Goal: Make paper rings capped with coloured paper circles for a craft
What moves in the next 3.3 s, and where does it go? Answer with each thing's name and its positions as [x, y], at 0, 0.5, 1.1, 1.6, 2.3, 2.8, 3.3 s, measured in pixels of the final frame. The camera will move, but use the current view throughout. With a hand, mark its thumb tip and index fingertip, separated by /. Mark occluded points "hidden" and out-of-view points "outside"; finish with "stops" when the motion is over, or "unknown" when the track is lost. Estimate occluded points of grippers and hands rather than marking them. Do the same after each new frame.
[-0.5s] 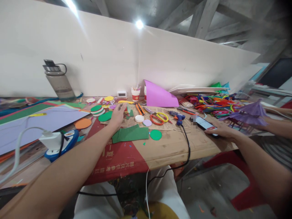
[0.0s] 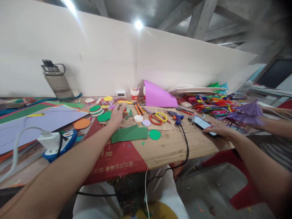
paper ring capped with green circle: [125, 111] [123, 109] [120, 106] [121, 103] [121, 100] stops
red and yellow handled scissors: [155, 116] [155, 116] [151, 116] [139, 102] [137, 111] stops
right hand: [205, 128]/[203, 119] [194, 114]/[197, 110] [153, 119]/[154, 116] [140, 107]/[138, 96] [138, 115]/[136, 112] [139, 115]/[138, 113] [140, 114]/[139, 110]

